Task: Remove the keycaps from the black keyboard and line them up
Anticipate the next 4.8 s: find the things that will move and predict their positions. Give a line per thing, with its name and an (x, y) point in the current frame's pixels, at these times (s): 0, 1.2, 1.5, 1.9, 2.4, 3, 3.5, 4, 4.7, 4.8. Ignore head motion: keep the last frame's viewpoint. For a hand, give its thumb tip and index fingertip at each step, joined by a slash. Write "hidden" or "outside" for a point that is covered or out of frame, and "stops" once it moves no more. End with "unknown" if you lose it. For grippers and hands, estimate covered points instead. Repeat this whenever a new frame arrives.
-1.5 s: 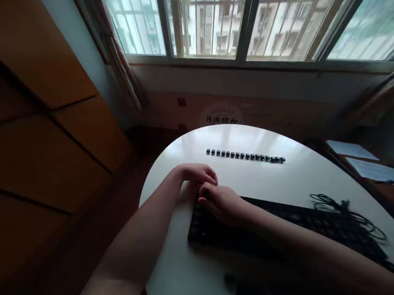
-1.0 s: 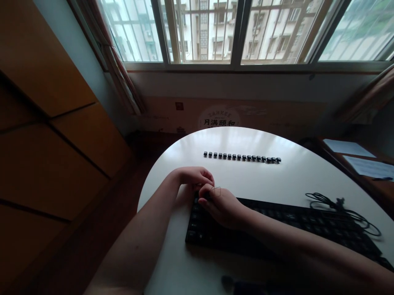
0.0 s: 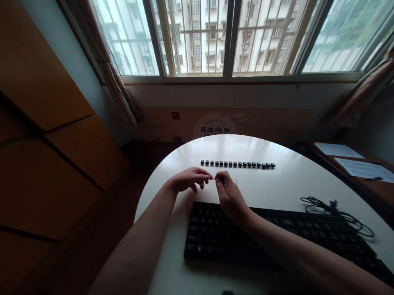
wire keycap puller with black handle: (223, 181) (290, 226) (288, 224) (289, 224) (286, 224) (281, 217) (269, 220) (211, 191) (204, 203) (203, 204)
black keycap: (206, 178) (199, 165) (199, 167) stops
left hand: (211, 179)/(212, 181) (200, 167)/(202, 165) (199, 167)/(200, 165) (200, 167)/(201, 167) (200, 165)/(202, 165) (195, 162)/(195, 160) (194, 161)/(194, 166) (203, 178)/(201, 182) (203, 201)/(199, 202) (204, 201)/(200, 202)
right hand: (218, 180)/(215, 180) (273, 223)/(276, 228) (273, 223)/(277, 229) (274, 223)/(278, 227) (271, 224)/(273, 227) (269, 218)/(269, 221) (255, 222)/(255, 224) (202, 195)/(206, 201) (199, 214)/(200, 211) (199, 215)/(200, 212)

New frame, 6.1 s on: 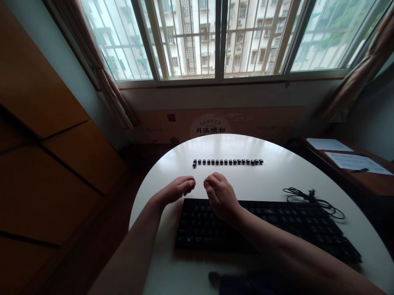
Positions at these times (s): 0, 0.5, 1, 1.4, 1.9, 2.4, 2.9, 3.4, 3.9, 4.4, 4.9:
wire keycap puller with black handle: (209, 185) (205, 189) hidden hidden hidden hidden hidden (214, 160) (206, 184) (207, 192) (201, 203)
black keycap: (193, 184) (198, 184) (205, 168) (201, 168) stops
left hand: (196, 184)/(191, 190) (202, 183)/(199, 192) (192, 174)/(192, 189) (192, 175)/(188, 191) (193, 178)/(186, 191) (193, 178)/(187, 190) (193, 179)/(188, 190) (195, 183)/(188, 191) (195, 197)/(194, 197) (194, 203)/(194, 201) (194, 203)/(196, 201)
right hand: (207, 185)/(203, 190) (203, 191)/(196, 180) (204, 171)/(203, 171) (202, 169)/(200, 165) (201, 168)/(200, 166) (200, 169)/(198, 164) (200, 168)/(198, 165) (217, 146)/(204, 158) (203, 185)/(203, 188) (202, 191)/(205, 201) (196, 208)/(199, 211)

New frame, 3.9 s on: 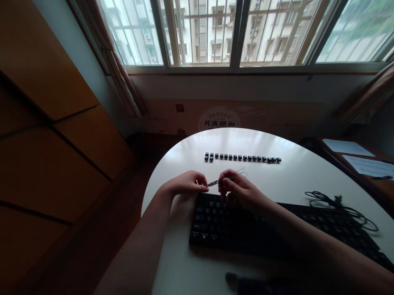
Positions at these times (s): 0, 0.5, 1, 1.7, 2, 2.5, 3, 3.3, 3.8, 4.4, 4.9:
wire keycap puller with black handle: (225, 179) (225, 187) (217, 198) (232, 185) (232, 187) (230, 189) (226, 184) (222, 180) hidden hidden hidden
black keycap: hidden hidden hidden (215, 179) (214, 178) (211, 176) (214, 179) (212, 177) (217, 162) stops
left hand: (210, 191)/(206, 191) (208, 197)/(207, 195) (208, 197)/(209, 195) (211, 178)/(212, 188) (215, 180)/(212, 187) (209, 178)/(207, 184) (212, 181)/(209, 187) (212, 179)/(211, 185) (207, 166)/(208, 179) (211, 174)/(210, 181) (211, 175)/(211, 180)
right hand: (222, 179)/(220, 182) (220, 186)/(221, 197) (213, 203)/(214, 206) (227, 186)/(224, 189) (228, 189)/(224, 192) (226, 189)/(222, 191) (223, 178)/(215, 177) (214, 183)/(213, 178) (218, 163)/(218, 161) (218, 163)/(216, 163) (217, 162)/(215, 159)

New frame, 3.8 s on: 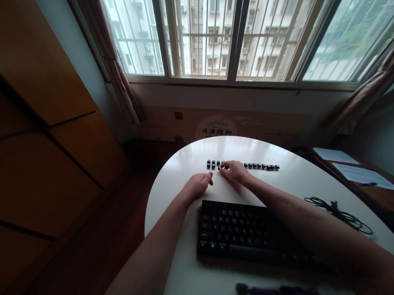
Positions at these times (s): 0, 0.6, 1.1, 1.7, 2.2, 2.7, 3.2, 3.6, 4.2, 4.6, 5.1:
wire keycap puller with black handle: hidden hidden hidden hidden (249, 182) (242, 195) (240, 196) (235, 206) (245, 196) (247, 199) (256, 195)
left hand: (212, 173)/(212, 186) (215, 180)/(214, 187) (215, 182)/(215, 186) (215, 183)/(215, 186) (217, 185)/(216, 188) (223, 198)/(220, 198) (223, 204)/(222, 201) (222, 204)/(220, 201) (226, 193)/(222, 199) (229, 187)/(225, 197) (226, 184)/(225, 196)
right hand: (221, 169)/(220, 168) (221, 169)/(218, 169) (220, 169)/(217, 165) (219, 166)/(217, 162) (247, 173)/(238, 180) (235, 196)/(232, 201) (233, 198)/(233, 204) (227, 213)/(227, 213) (238, 197)/(236, 199) (240, 198)/(235, 202) (257, 189)/(249, 199)

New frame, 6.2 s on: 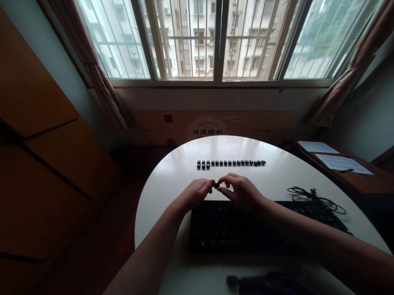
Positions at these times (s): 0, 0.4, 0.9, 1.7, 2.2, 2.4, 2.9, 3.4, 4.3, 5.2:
wire keycap puller with black handle: (230, 189) hidden hidden hidden hidden (235, 169) (234, 191) (232, 192) (230, 200) (236, 193)
black keycap: (216, 185) (215, 170) (214, 167) stops
left hand: (215, 180)/(216, 193) (205, 174)/(207, 186) (199, 171)/(201, 182) (201, 172)/(202, 181) (204, 177)/(202, 185) (205, 178)/(204, 184) (211, 189)/(210, 192) (213, 191)/(210, 194) (214, 200)/(211, 199) (220, 188)/(215, 198)
right hand: (220, 188)/(218, 184) (216, 171)/(215, 170) (215, 170)/(213, 168) (214, 168)/(213, 165) (218, 159)/(216, 163) (239, 156)/(225, 168) (226, 197)/(222, 196) (224, 196)/(226, 202) (223, 206)/(225, 207) (231, 192)/(225, 198)

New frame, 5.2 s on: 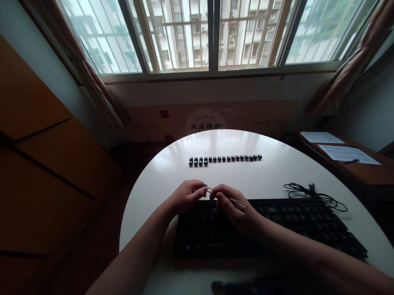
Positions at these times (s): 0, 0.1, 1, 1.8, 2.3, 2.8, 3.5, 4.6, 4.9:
wire keycap puller with black handle: (223, 196) (223, 196) (228, 208) (225, 203) hidden hidden hidden (231, 193) (230, 191)
black keycap: (204, 188) (204, 188) (202, 190) (210, 193) (214, 170) (211, 166) stops
left hand: (209, 189)/(204, 199) (208, 190)/(201, 199) (204, 190)/(199, 199) (213, 194)/(217, 201) (200, 183)/(202, 188) (199, 184)/(202, 187) (198, 183)/(201, 186) (211, 183)/(201, 191) (216, 192)/(206, 197)
right hand: (217, 195)/(212, 201) (218, 193)/(211, 200) (223, 198)/(209, 194) (214, 196)/(207, 192) (214, 172)/(212, 171) (213, 168)/(211, 167) (211, 163)/(210, 158) (224, 193)/(225, 198) (224, 192)/(224, 199)

